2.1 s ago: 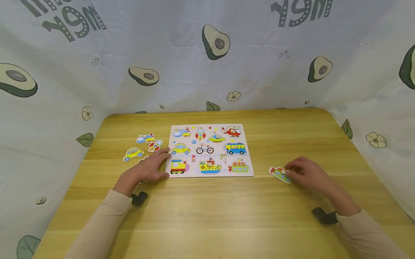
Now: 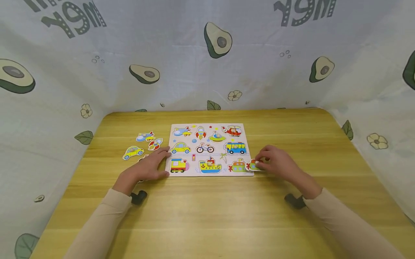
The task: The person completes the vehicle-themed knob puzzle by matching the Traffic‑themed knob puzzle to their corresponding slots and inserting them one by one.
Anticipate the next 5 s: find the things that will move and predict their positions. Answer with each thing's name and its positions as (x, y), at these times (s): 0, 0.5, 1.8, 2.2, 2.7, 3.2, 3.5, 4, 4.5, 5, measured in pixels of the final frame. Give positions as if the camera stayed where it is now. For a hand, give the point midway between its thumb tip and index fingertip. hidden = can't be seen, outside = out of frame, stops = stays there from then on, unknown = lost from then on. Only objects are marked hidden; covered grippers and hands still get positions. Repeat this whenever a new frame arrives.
green submarine puzzle piece: (255, 166) (241, 167) stops
right hand: (265, 166) (250, 167) (247, 167) (247, 168) (250, 168) (260, 166) (258, 166) (257, 166) (256, 163) (256, 163)

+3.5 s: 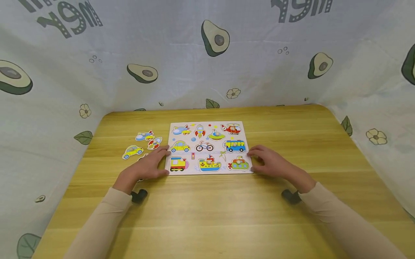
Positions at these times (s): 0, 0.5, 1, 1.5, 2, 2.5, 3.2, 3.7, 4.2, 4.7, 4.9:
blue and yellow airplane puzzle piece: (145, 136) (145, 136) (145, 136) (145, 136) (145, 136) (146, 135) (147, 136) (150, 133) (159, 127) (172, 128) (180, 130)

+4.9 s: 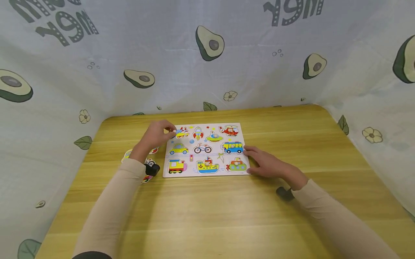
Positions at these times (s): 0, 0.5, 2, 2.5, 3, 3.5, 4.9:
blue and yellow airplane puzzle piece: (178, 133) (188, 147) (180, 133) stops
left hand: (182, 133) (194, 145) (186, 132) (186, 132) (185, 130) (160, 132) (163, 150)

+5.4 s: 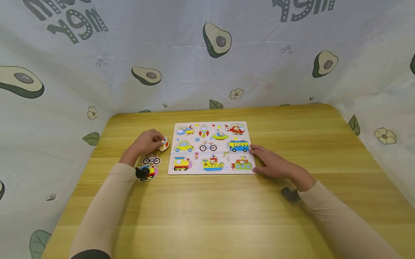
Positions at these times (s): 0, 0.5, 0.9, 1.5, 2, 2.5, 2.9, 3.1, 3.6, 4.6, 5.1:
red-finned rocket puzzle piece: (163, 145) (164, 133) (173, 125) (193, 121) (204, 130) stops
left hand: (170, 143) (171, 131) (179, 123) (201, 121) (212, 128) (211, 131) (211, 132) (211, 132) (212, 131) (212, 130) (199, 133)

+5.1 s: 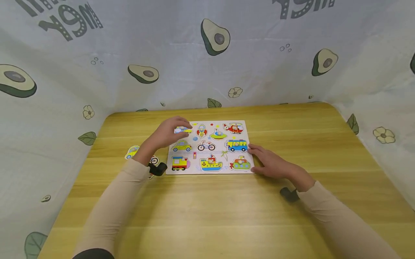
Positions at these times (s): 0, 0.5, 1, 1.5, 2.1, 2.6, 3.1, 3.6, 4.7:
yellow and red train puzzle piece: (144, 173) (144, 173) (144, 173) (144, 173) (145, 175) (150, 171) (168, 169) (178, 165) (180, 165)
left hand: (197, 132) (159, 161) (147, 163) (150, 172) (150, 174) (156, 170) (176, 169) (185, 166) (187, 166)

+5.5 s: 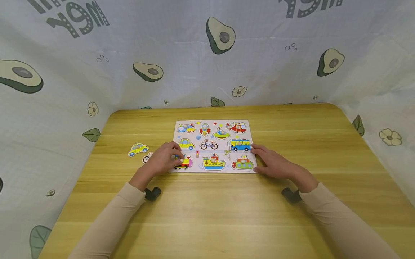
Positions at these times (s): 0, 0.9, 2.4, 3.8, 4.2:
yellow car puzzle piece: (138, 150) (138, 150) (139, 149) (170, 143) (177, 147)
left hand: (190, 163) (179, 159) (145, 148) (175, 140) (183, 145)

